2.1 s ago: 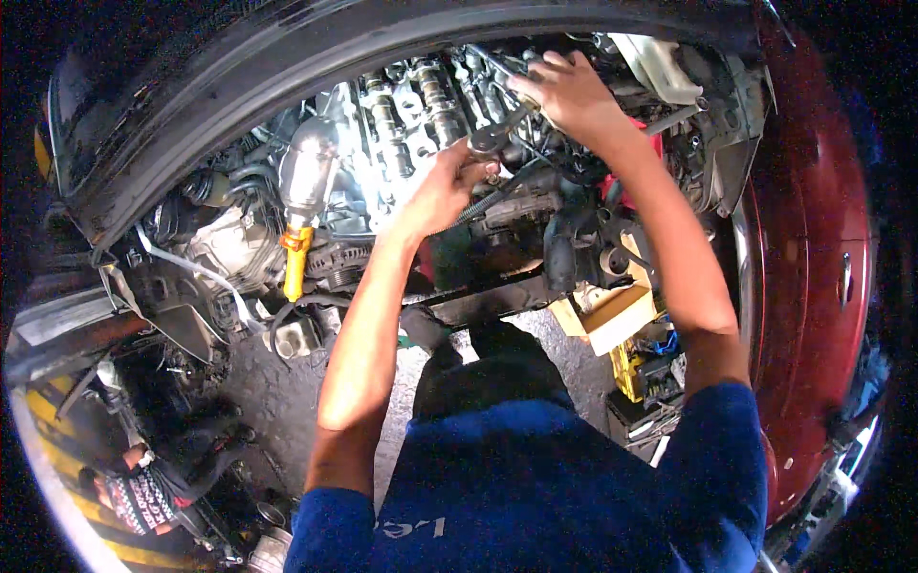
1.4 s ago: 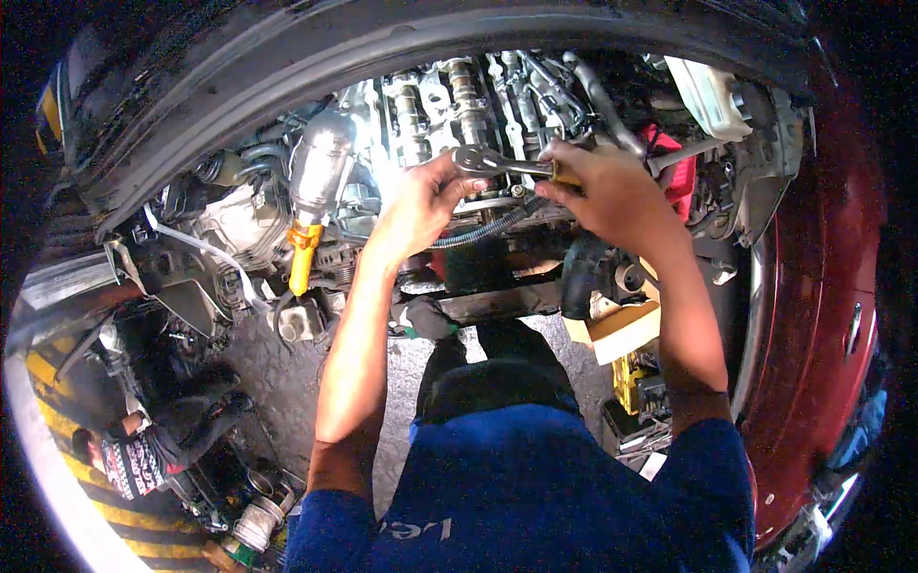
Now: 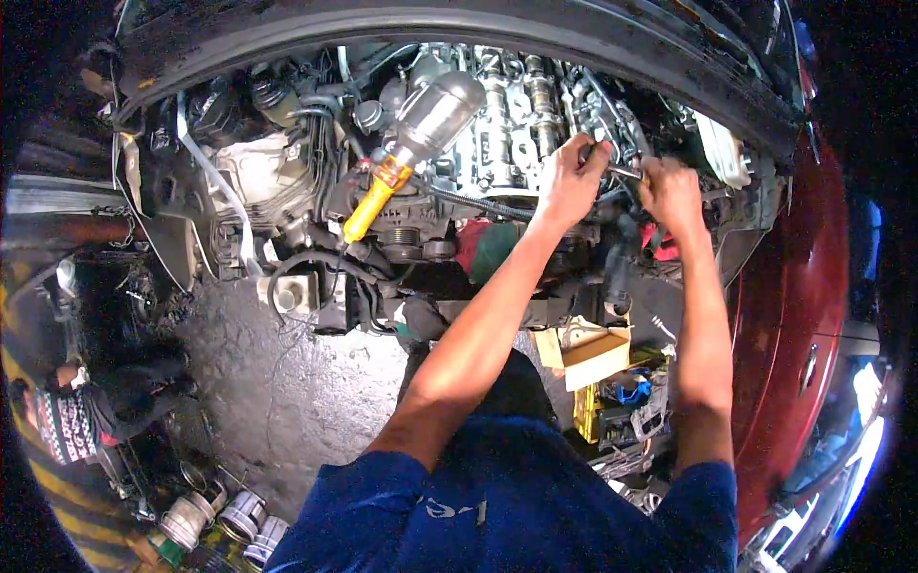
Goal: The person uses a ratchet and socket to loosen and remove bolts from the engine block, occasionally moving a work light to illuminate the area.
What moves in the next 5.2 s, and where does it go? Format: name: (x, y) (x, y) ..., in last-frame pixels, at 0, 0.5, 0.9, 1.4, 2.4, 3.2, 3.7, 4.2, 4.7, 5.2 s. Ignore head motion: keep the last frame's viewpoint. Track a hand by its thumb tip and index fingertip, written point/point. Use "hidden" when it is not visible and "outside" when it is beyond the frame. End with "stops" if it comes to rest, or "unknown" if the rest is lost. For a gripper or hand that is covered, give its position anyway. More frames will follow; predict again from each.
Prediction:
ratchet wrench with yellow handle: (628, 172) (623, 193) (611, 145) (638, 160) (631, 168) (632, 162) (629, 146) (627, 133) (614, 146) (618, 164)
left hand: (609, 150)/(597, 159) (610, 157)/(595, 165) (612, 178)/(589, 161) (597, 151)/(586, 139) (608, 155)/(598, 147) (626, 125)/(606, 140) (600, 147)/(596, 143) (601, 157)/(594, 149) (585, 147)/(572, 136) (610, 141)/(601, 115)
right hand: (643, 179)/(647, 169) (634, 216)/(642, 201) (616, 133)/(611, 113) (647, 185)/(654, 163) (644, 197)/(642, 170) (641, 182)/(656, 181) (644, 158)/(657, 154) (647, 130)/(639, 114) (631, 161)/(633, 139) (630, 187)/(623, 159)

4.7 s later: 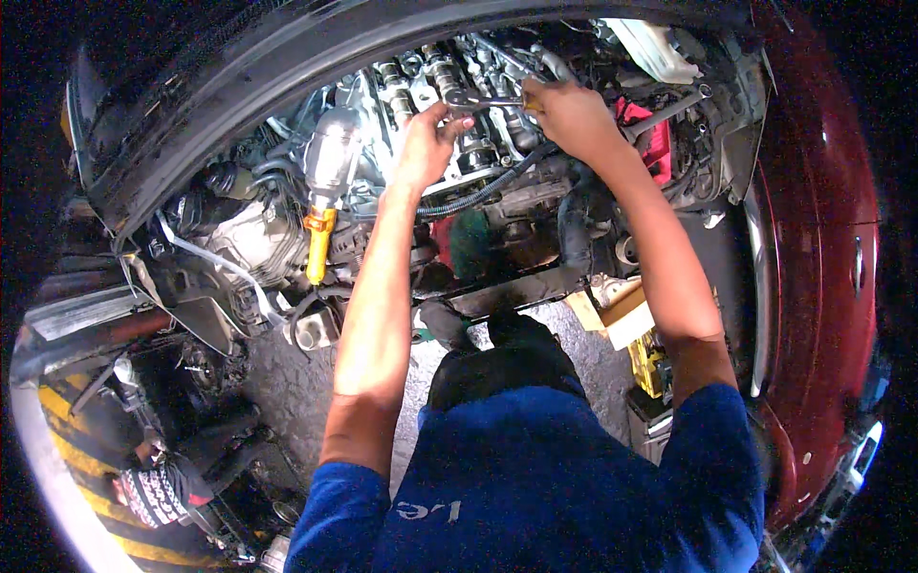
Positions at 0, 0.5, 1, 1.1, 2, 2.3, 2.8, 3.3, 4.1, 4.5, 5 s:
ratchet wrench with yellow handle: (508, 102) (511, 120) (512, 115) (510, 109) (503, 89) (489, 106) (489, 99) (482, 113) (476, 136) (476, 124) (464, 94)
left hand: (475, 119)/(464, 113) (485, 104)/(475, 79) (474, 81)/(484, 92) (468, 80)/(479, 90) (464, 86)/(474, 114) (456, 124)/(453, 119) (444, 117)/(432, 115) (444, 138)/(431, 136) (437, 98)/(452, 116) (431, 103)/(447, 118) (427, 106)/(442, 134)
right hand: (533, 109)/(526, 84) (534, 138)/(518, 111) (530, 132)/(548, 127) (529, 125)/(546, 118) (537, 87)/(526, 69) (517, 120)/(523, 103) (508, 116)/(513, 96) (499, 126)/(503, 102) (501, 157)/(508, 136) (501, 134)/(518, 127) (483, 79)/(486, 67)

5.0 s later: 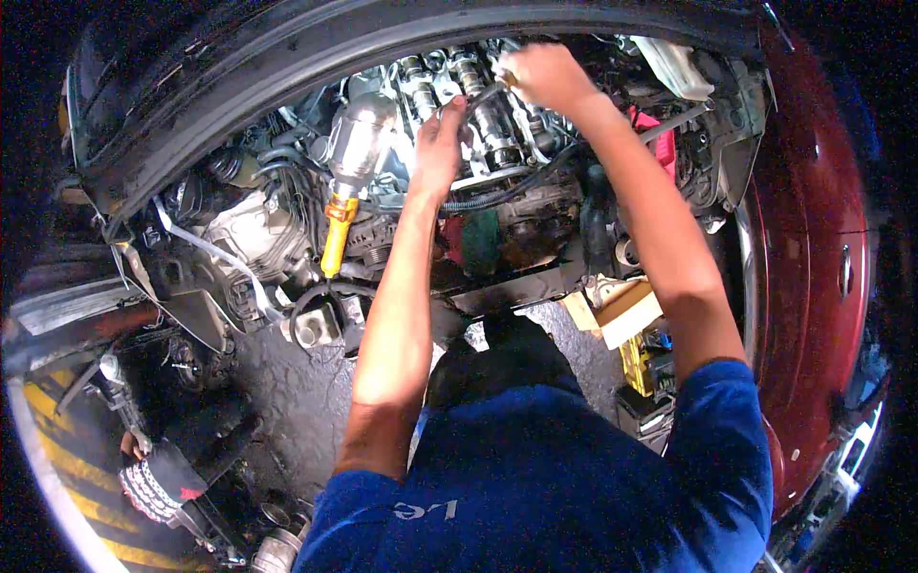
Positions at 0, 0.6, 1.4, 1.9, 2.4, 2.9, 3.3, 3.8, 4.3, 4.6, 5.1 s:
ratchet wrench with yellow handle: (491, 92) (470, 100) (470, 117) (466, 134) (466, 147) (463, 101) (460, 153) (457, 127) (460, 102) (507, 77) (533, 62)
left hand: (458, 100)/(468, 129) (435, 98)/(447, 125) (437, 142)/(421, 131) (440, 148)/(432, 134) (426, 114)/(440, 128) (417, 110)/(432, 128) (410, 109)/(433, 135) (407, 123)/(421, 145) (423, 127)/(413, 119) (465, 91)/(462, 83) (501, 63)/(502, 65)
right hand: (509, 78)/(512, 67) (498, 91)/(484, 74) (501, 125)/(496, 98) (504, 153)/(494, 132) (492, 160)/(504, 153) (486, 101)/(497, 92) (477, 189)/(481, 160) (491, 136)/(488, 123) (487, 106)/(482, 82) (533, 88)/(530, 67) (551, 76)/(555, 61)

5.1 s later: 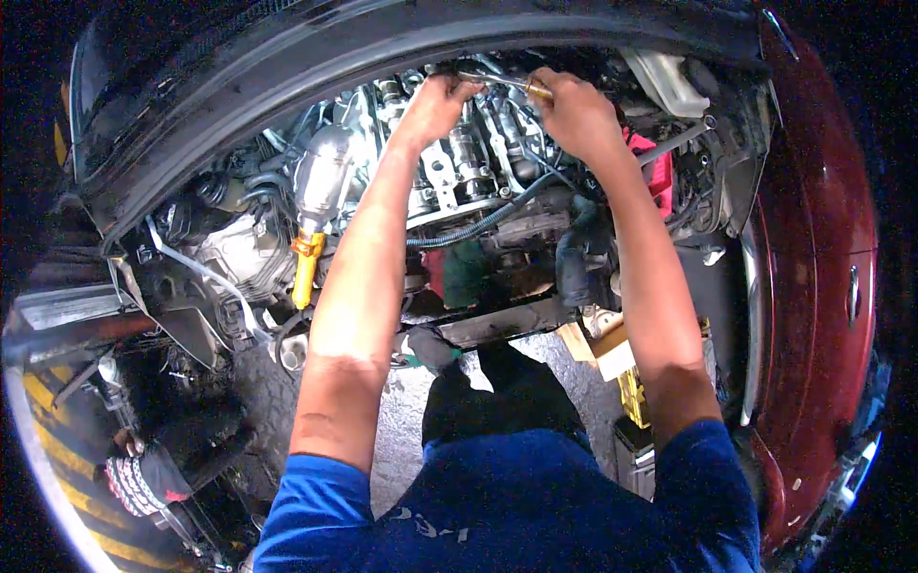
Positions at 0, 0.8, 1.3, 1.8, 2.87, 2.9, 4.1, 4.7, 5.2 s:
ratchet wrench with yellow handle: (514, 83) (494, 94) (515, 73) (481, 75) (471, 91) (467, 90) (479, 78) (463, 94) (474, 87)
left hand: (479, 85)/(483, 87) (482, 91)/(482, 79) (483, 75)/(482, 75) (454, 85)/(449, 79) (447, 87)/(434, 80) (445, 86)/(433, 79) (458, 90)/(438, 81) (448, 91)/(435, 89) (442, 85)/(435, 76)
right hand: (532, 98)/(538, 81) (519, 122)/(516, 104) (536, 78)/(548, 79) (493, 86)/(510, 73) (484, 100)/(484, 86) (478, 102)/(478, 86) (496, 91)/(488, 72) (470, 114)/(468, 89) (492, 100)/(509, 92)

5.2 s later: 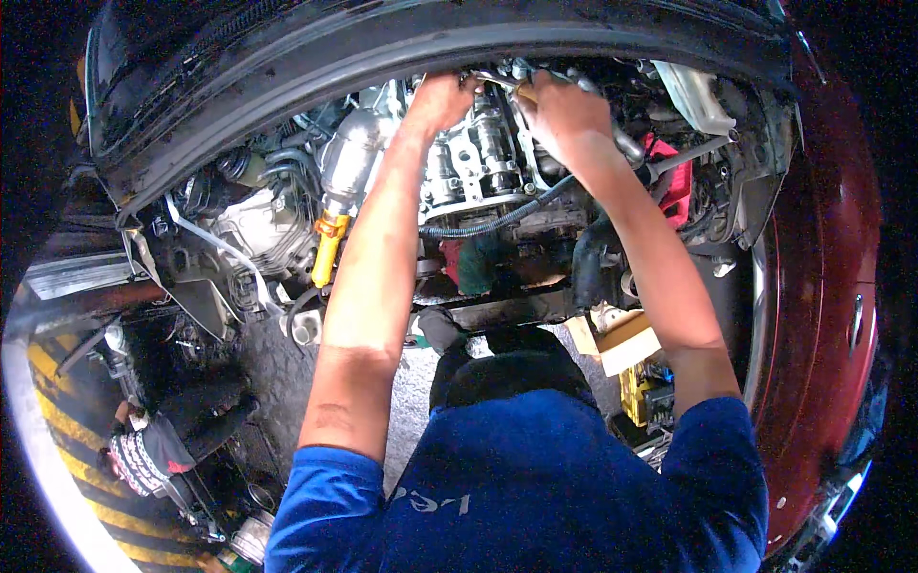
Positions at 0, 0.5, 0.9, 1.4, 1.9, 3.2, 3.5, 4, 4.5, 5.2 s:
ratchet wrench with yellow handle: (508, 83) (511, 79) (507, 73) (546, 58) (505, 73) (498, 59) (500, 79) (504, 60) (495, 60) (487, 69)
left hand: (476, 78)/(469, 67) (477, 76)/(468, 60) (475, 74)/(464, 64) (507, 68)/(493, 53) (475, 78)/(463, 71) (491, 79)/(476, 71) (473, 83)/(456, 76) (505, 78)/(484, 72) (500, 83)/(476, 71) (501, 88)/(477, 76)
right hand: (526, 99)/(542, 92) (535, 94)/(546, 86) (533, 89)/(539, 71) (562, 59)/(567, 36) (533, 85)/(533, 72) (526, 47)/(532, 16) (532, 99)/(532, 83) (545, 70)/(545, 53) (532, 55)/(533, 41) (504, 65)/(501, 49)

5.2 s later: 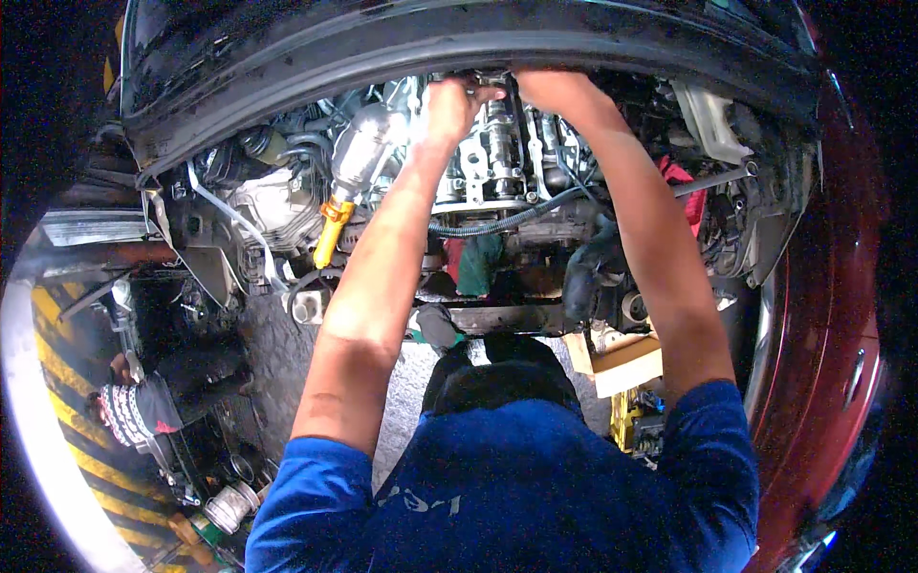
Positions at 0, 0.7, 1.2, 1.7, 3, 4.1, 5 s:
ratchet wrench with yellow handle: (495, 76) (494, 128) (384, 365) (341, 395) (336, 412) (353, 413) (338, 406)
left hand: (507, 96)/(485, 83) (478, 146)/(471, 133) (391, 371)/(386, 362) (323, 393)/(315, 402) (317, 413)/(302, 417) (333, 417)/(315, 417) (317, 409)/(302, 418)
right hand: (512, 73)/(510, 57) (488, 142)/(499, 112) (398, 393)/(386, 349) (380, 423)/(377, 390) (366, 432)/(369, 402) (379, 424)/(388, 404) (477, 246)/(479, 231)

